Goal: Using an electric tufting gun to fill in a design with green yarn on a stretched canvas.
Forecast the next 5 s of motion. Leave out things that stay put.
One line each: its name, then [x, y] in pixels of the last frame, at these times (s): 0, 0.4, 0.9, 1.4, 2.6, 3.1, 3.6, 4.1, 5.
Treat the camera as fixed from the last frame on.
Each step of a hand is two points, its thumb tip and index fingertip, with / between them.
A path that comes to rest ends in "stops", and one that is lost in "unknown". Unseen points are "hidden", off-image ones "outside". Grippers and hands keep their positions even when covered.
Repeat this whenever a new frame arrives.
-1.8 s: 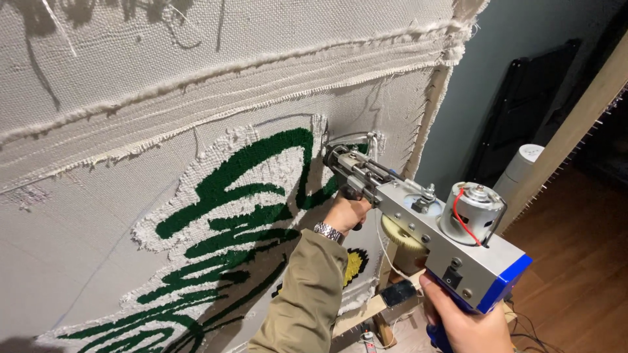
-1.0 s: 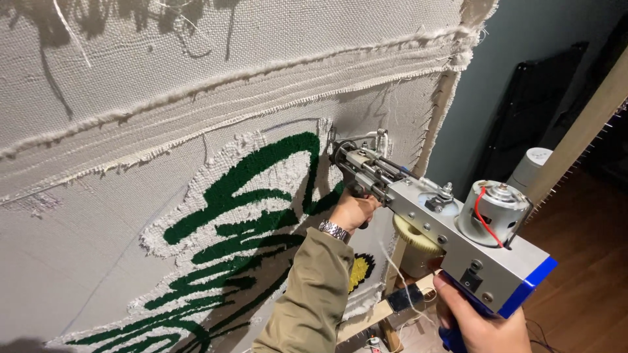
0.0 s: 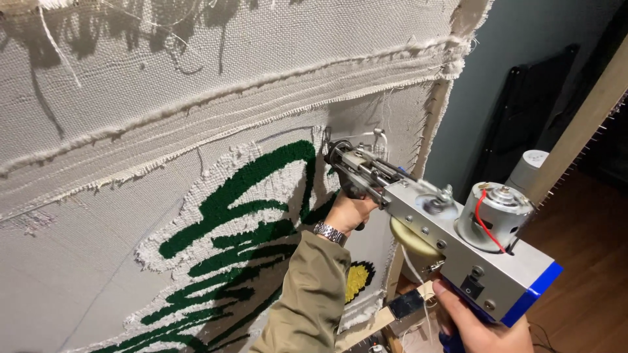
silver and blue tufting gun: [439, 228] [446, 219] [456, 216] [515, 243] [464, 233] [429, 222] [465, 231] [529, 276] [400, 292]
white yarn strand: [406, 259] [391, 252] [420, 245] [433, 264] [410, 271] [403, 260] [412, 262] [444, 296] outside
left hand: [385, 196]/[386, 193] [385, 190]/[385, 184] [393, 199]/[374, 190] [431, 220]/[431, 228] [409, 230]/[404, 233] [387, 204]/[375, 210] [399, 214]/[384, 224] [430, 244]/[428, 254] [379, 295]/[381, 310]
right hand: [437, 284]/[455, 279] [441, 281]/[467, 267] [463, 284]/[488, 266] outside/[534, 302] [483, 302]/[492, 304] [441, 286]/[452, 268] [484, 295]/[495, 308] [587, 327]/[560, 294] outside

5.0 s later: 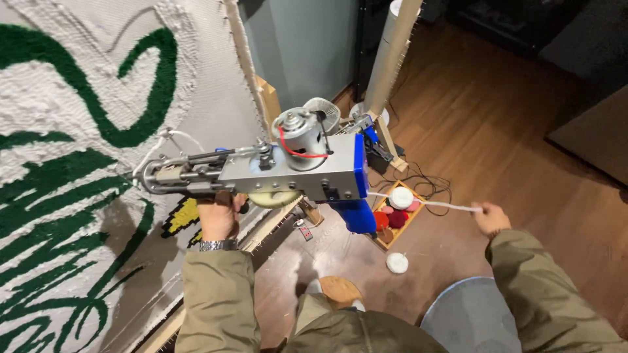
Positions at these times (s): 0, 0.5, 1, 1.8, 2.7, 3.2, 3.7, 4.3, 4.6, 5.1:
silver and blue tufting gun: [269, 176] [285, 198] [279, 209] [282, 185] [297, 172] [292, 143] [293, 120] [279, 111] [254, 107] [244, 109]
white yarn strand: [444, 205] hidden hidden [309, 239] [265, 222] [255, 192] [263, 171] [249, 168] [251, 164] [251, 175]
left hand: [249, 186]/[254, 199] [252, 202]/[256, 212] [244, 204]/[247, 212] [234, 202]/[235, 204] [239, 186]/[227, 196] [239, 144]/[229, 139] [229, 114]/[220, 108] [221, 107]/[210, 102] [207, 102]/[193, 107] [196, 97]/[190, 105]

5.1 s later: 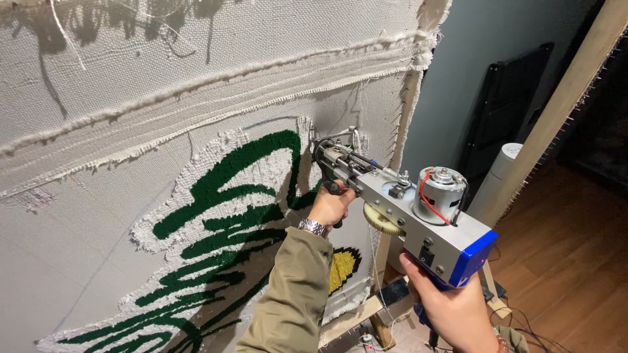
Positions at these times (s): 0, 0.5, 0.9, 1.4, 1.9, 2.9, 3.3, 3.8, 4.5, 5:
silver and blue tufting gun: [400, 209] [404, 200] [406, 202] [407, 197] [415, 191] [474, 227] [452, 226] [438, 214] [423, 214] [443, 233]
white yarn strand: [376, 263] [392, 239] [391, 249] [391, 250] [391, 251] [408, 257] [402, 260] [394, 252] [389, 247] [403, 261]
left hand: [352, 191]/[347, 195] [356, 183]/[349, 190] [356, 185]/[348, 181] [361, 177]/[364, 170] [364, 173]/[358, 167] [405, 208]/[406, 216] [397, 215]/[400, 217] [387, 208]/[388, 207] [373, 200]/[374, 196] [388, 213]/[391, 208]
right hand: [407, 260]/[417, 236] [410, 251]/[420, 235] [408, 252]/[416, 256] [411, 247]/[421, 251] [416, 241]/[422, 243] [491, 286]/[498, 290] [472, 283]/[478, 283] [453, 267]/[461, 270] [429, 264]/[441, 268] [454, 291]/[466, 293]

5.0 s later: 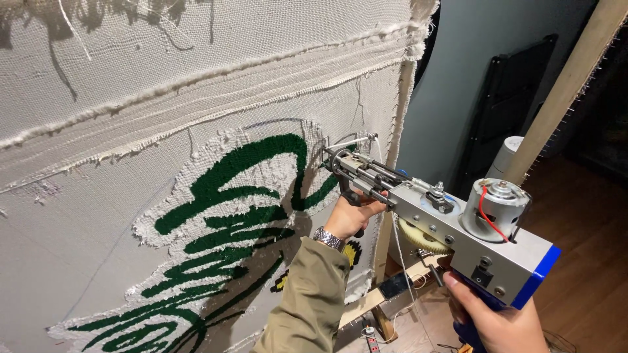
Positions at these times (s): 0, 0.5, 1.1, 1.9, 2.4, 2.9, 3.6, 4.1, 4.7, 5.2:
silver and blue tufting gun: [439, 222] [437, 220] [411, 212] [400, 203] [404, 199] [408, 194] [444, 197] [473, 212] [448, 218] [440, 208]
white yarn strand: [399, 250] [400, 250] [392, 257] [396, 240] [388, 246] [384, 232] [393, 229] [409, 239] [394, 246] [388, 243]
left hand: [385, 204]/[388, 199] [384, 202]/[384, 199] [365, 192]/[356, 203] [355, 183]/[357, 185] [357, 181]/[350, 195] [362, 173]/[363, 166] [386, 189]/[392, 183] [400, 195]/[401, 198] [392, 204]/[387, 214] [389, 202]/[382, 204]
right hand: [447, 277]/[459, 279] [444, 274]/[454, 275] [414, 263]/[434, 248] [396, 251]/[418, 239] [401, 245]/[421, 228] [406, 242]/[432, 226] [455, 253]/[466, 248] [481, 267]/[494, 275] [464, 274]/[474, 269] [451, 263]/[461, 264]

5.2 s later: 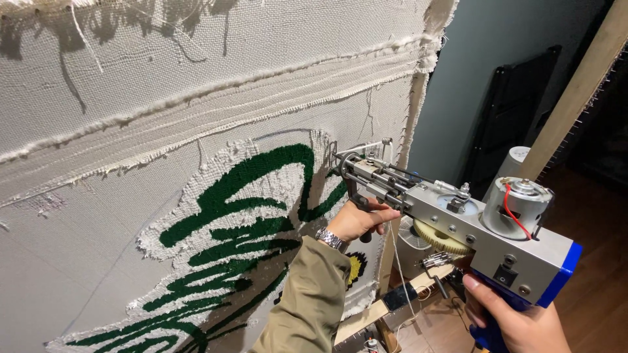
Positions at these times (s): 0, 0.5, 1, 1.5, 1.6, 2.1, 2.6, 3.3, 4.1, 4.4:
silver and blue tufting gun: [452, 223] [437, 214] [426, 207] [421, 210] [421, 209] [428, 195] [453, 211] [495, 231] [494, 231] [483, 232]
white yarn strand: [397, 257] [402, 245] [393, 249] [400, 252] [399, 253] [400, 240] [413, 240] [427, 253] stops
left hand: [399, 215]/[392, 217] [388, 206]/[379, 210] [377, 195]/[371, 203] [374, 191]/[367, 199] [374, 189]/[375, 183] [378, 179]/[378, 173] [395, 196]/[397, 195] [408, 213]/[396, 208] [364, 216]/[369, 203] [386, 232]/[391, 206]
right hand: [466, 280]/[477, 282] [450, 268]/[457, 268] [429, 257]/[438, 257] [423, 257]/[439, 254] [423, 257]/[443, 253] [427, 246]/[441, 245] [463, 266]/[478, 265] [509, 288]/[513, 295] [511, 290]/[508, 291] [504, 294]/[508, 287]

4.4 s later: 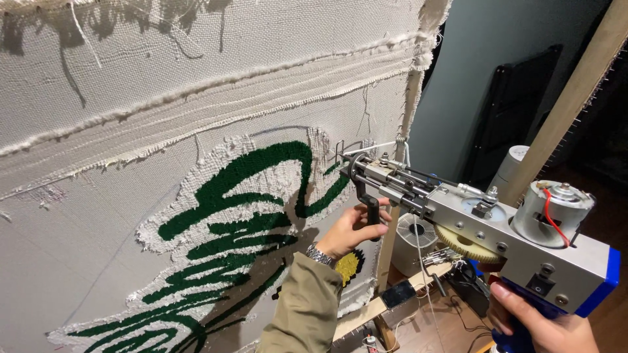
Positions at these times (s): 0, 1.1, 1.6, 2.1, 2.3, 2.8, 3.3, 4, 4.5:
silver and blue tufting gun: [476, 227] [450, 206] [424, 195] [425, 193] [426, 189] [469, 205] [451, 218] [298, 269] [309, 279]
white yarn strand: [419, 250] [402, 245] [396, 243] [401, 240] [388, 232] [407, 242] [395, 266] [318, 323] [328, 336]
left hand: [381, 227]/[387, 201] [397, 208]/[397, 206] [382, 191]/[370, 199] [380, 187]/[376, 185] [380, 186]/[380, 182] [404, 198]/[408, 201] [384, 224]/[388, 228] [265, 293]/[269, 311] [274, 301]/[282, 320]
right hand: [495, 288]/[499, 281] [469, 265]/[476, 262] [434, 252]/[441, 245] [429, 245]/[432, 239] [431, 241]/[436, 235] [493, 269]/[499, 258] [499, 269]/[495, 276] [330, 154]/[335, 161] [332, 256]/[352, 266]

